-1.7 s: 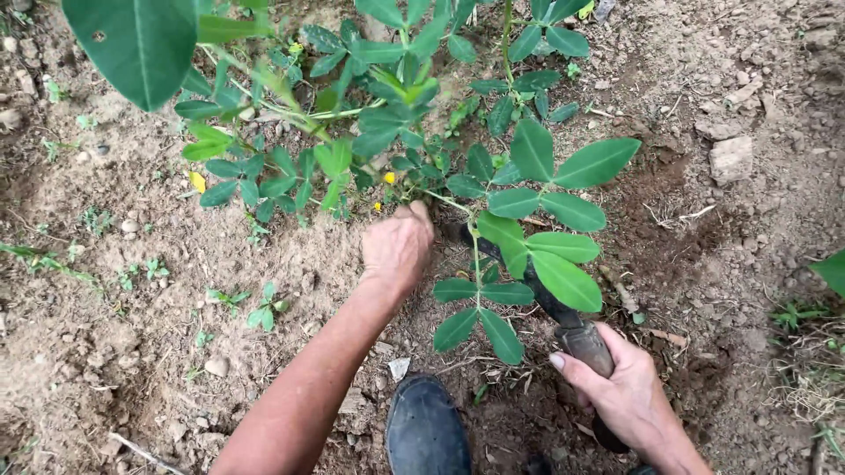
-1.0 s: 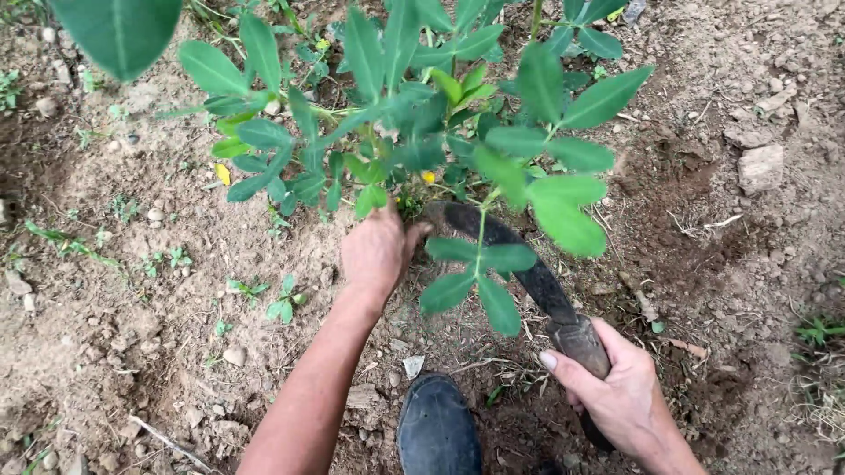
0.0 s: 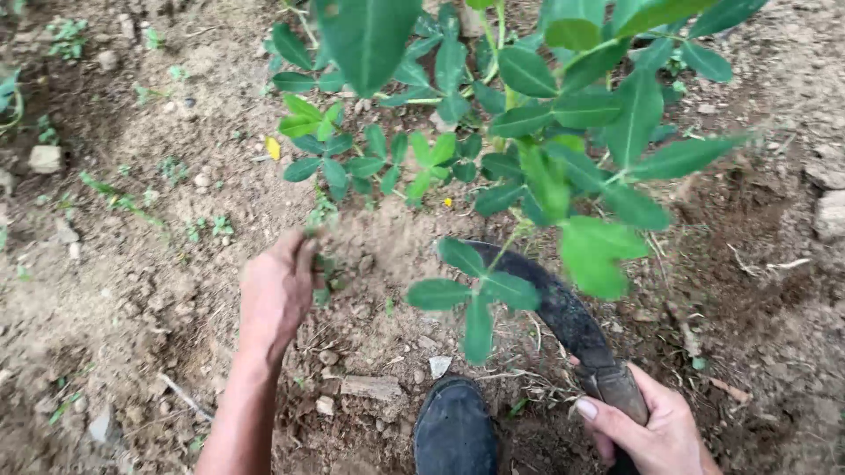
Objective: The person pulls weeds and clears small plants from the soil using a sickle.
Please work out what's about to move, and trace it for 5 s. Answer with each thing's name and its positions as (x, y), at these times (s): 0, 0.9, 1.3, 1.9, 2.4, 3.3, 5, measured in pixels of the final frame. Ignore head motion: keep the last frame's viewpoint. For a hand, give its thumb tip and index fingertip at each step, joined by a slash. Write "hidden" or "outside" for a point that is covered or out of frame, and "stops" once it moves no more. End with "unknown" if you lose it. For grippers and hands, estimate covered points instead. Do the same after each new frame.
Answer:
curved sickle with wooden handle: (581, 335) (538, 310) (522, 300) (391, 308) (360, 311) (374, 347) (474, 271)
bunch of small green weeds: (321, 268) (317, 270) (236, 297) (235, 279) (237, 302) (251, 358) (299, 220)
left hand: (313, 240)/(320, 233) (300, 272)/(315, 269) (247, 299)/(247, 281) (219, 296)/(227, 270) (235, 310)/(232, 309) (228, 366)/(240, 350) (304, 224)/(298, 208)

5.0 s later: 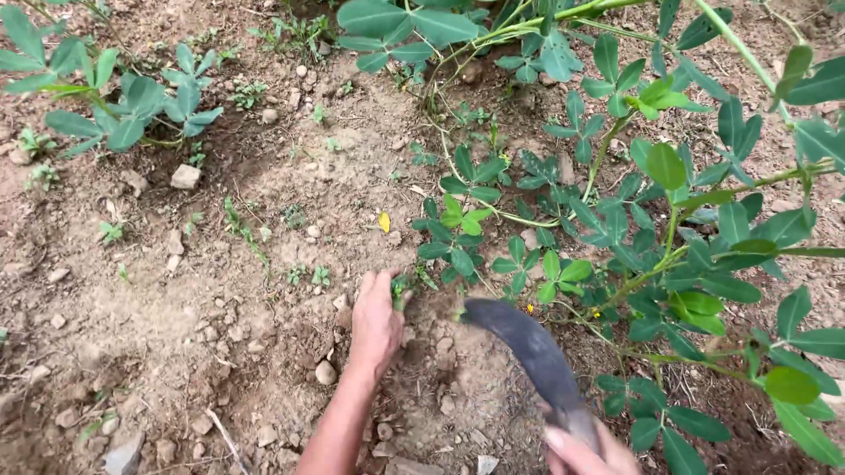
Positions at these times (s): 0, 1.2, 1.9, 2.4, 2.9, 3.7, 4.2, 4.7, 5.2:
curved sickle with wooden handle: (552, 375) (517, 367) (602, 385) (524, 400) (504, 335) (406, 311) (407, 340) (352, 309) (354, 298)
bunch of small green weeds: (399, 290) (336, 297) (416, 282) (417, 296) (417, 288) (316, 265) (216, 312) (279, 274) (249, 253)
left hand: (402, 295)/(401, 279) (363, 287)/(361, 280) (422, 284)/(424, 270) (402, 298)/(414, 292) (403, 295)/(410, 285) (307, 282)/(301, 265) (225, 314)/(227, 297) (260, 287)/(263, 281) (242, 260)/(231, 242)
right hand: (532, 406)/(528, 397) (523, 419)/(530, 399) (583, 450)/(590, 432) (532, 465)/(536, 436) (501, 372)/(492, 364) (404, 349)/(402, 342) (413, 388)/(415, 367) (348, 345)/(356, 344) (343, 327)/(352, 322)

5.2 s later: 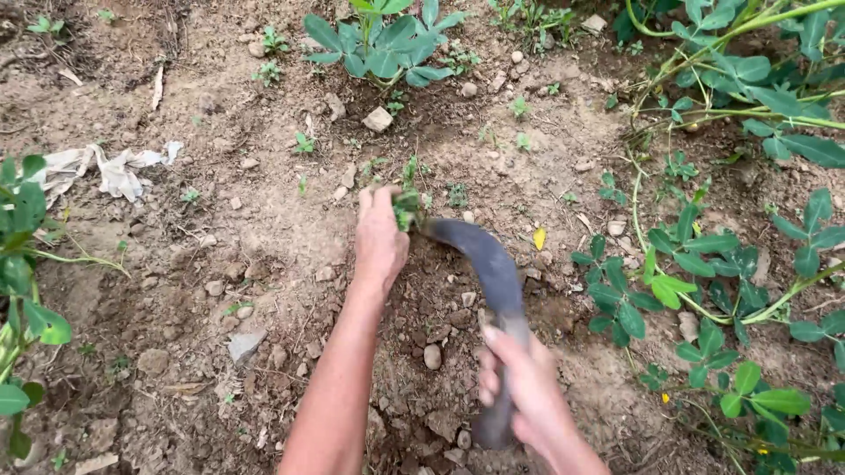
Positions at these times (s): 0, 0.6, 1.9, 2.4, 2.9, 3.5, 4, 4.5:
curved sickle with wooden handle: (504, 301) (468, 271) (493, 257) (495, 234) (565, 347) (586, 299) (595, 256) (568, 230)
bunch of small green weeds: (405, 210) (397, 214) (444, 194) (438, 170) (469, 200) (528, 224) (491, 146) (491, 158)
left hand: (397, 213)/(394, 192) (382, 215)/(396, 203) (430, 196)/(440, 189) (413, 171)/(425, 153) (466, 196)/(481, 199) (499, 214)/(513, 209) (481, 146)/(485, 133) (476, 161)/(491, 150)
right hand: (486, 325)/(489, 322) (461, 315)/(474, 302) (477, 295)/(491, 278) (478, 254)/(484, 261) (558, 408)/(560, 384) (568, 333)/(573, 337) (568, 274)/(568, 277) (551, 264)/(564, 264)

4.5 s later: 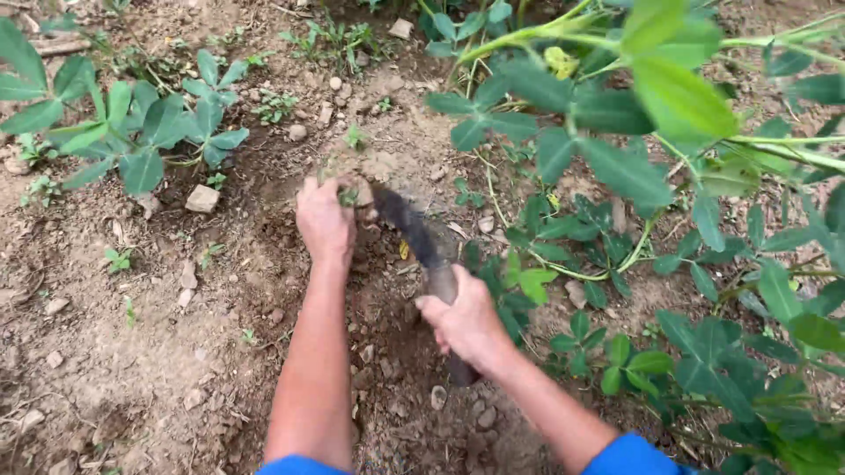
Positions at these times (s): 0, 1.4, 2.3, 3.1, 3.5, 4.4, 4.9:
curved sickle with wooden handle: (430, 261) outside outside outside outside outside (840, 427)
bunch of small green weeds: (347, 198) (561, 321) hidden (661, 362) hidden hidden (632, 321)
left hand: (333, 206)/(344, 190) (557, 322)/(592, 308) (672, 473)/(657, 426) (685, 354)/(668, 351) (612, 324)/(605, 312) (624, 334)/(620, 318) (618, 332)/(623, 315)
right hand: (424, 303)/(439, 296) outside outside outside outside outside outside/(815, 438)

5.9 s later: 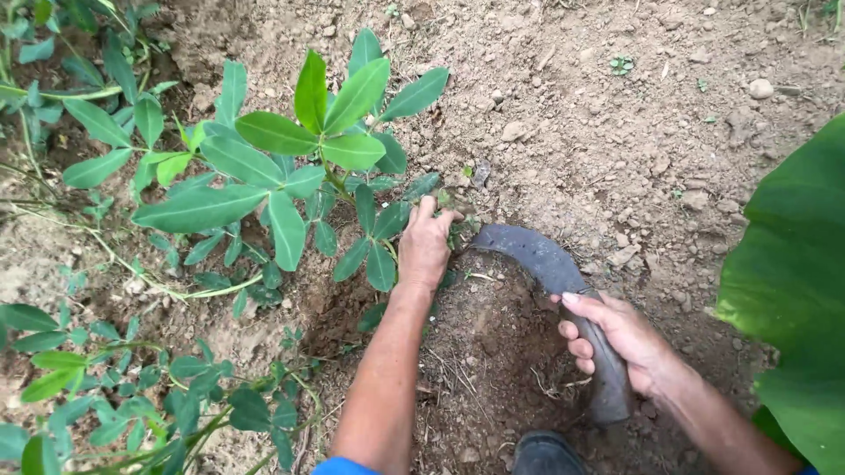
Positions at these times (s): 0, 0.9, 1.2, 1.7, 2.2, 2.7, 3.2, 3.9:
curved sickle with wooden handle: (568, 286) (546, 282) (578, 295) (591, 337) (533, 376) (476, 402) (416, 287) (460, 204)
bunch of small green weeds: (456, 231) (448, 224) (396, 279) (407, 354) (439, 358) (352, 412) (332, 299) (326, 225)
left hand: (438, 234)/(460, 215) (423, 233)/(439, 215) (388, 277)/(390, 259) (390, 344)/(411, 323) (422, 374)/(439, 348) (333, 436)/(342, 395) (319, 309)/(332, 286) (310, 233)/(312, 214)
right hand: (570, 298)/(556, 300) (537, 311)/(546, 313) (573, 334)/(575, 317) (589, 373)/(595, 366) (541, 414)/(551, 403) (495, 448)/(501, 425) (441, 329)/(438, 285) (467, 246)/(476, 219)

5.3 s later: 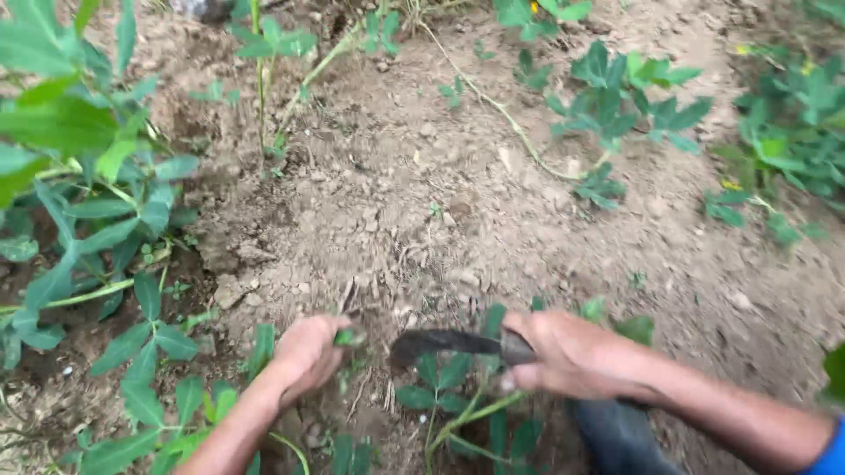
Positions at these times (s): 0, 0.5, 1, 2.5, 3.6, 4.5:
curved sickle with wooden handle: (491, 346) (566, 199) (556, 216) (464, 303) (467, 308) (523, 304)
bunch of small green weeds: (347, 338) (404, 226) (424, 223) outside (357, 375) (420, 352)
left hand: (347, 333)/(357, 337) (404, 224)/(411, 211) (404, 233)/(415, 214) outside (350, 396)/(331, 360) (407, 362)/(398, 336)
right hand: (511, 388)/(523, 356) (577, 210)/(587, 223) (567, 235)/(569, 240) (507, 331)/(505, 318) (491, 328)/(507, 329) (543, 324)/(554, 330)

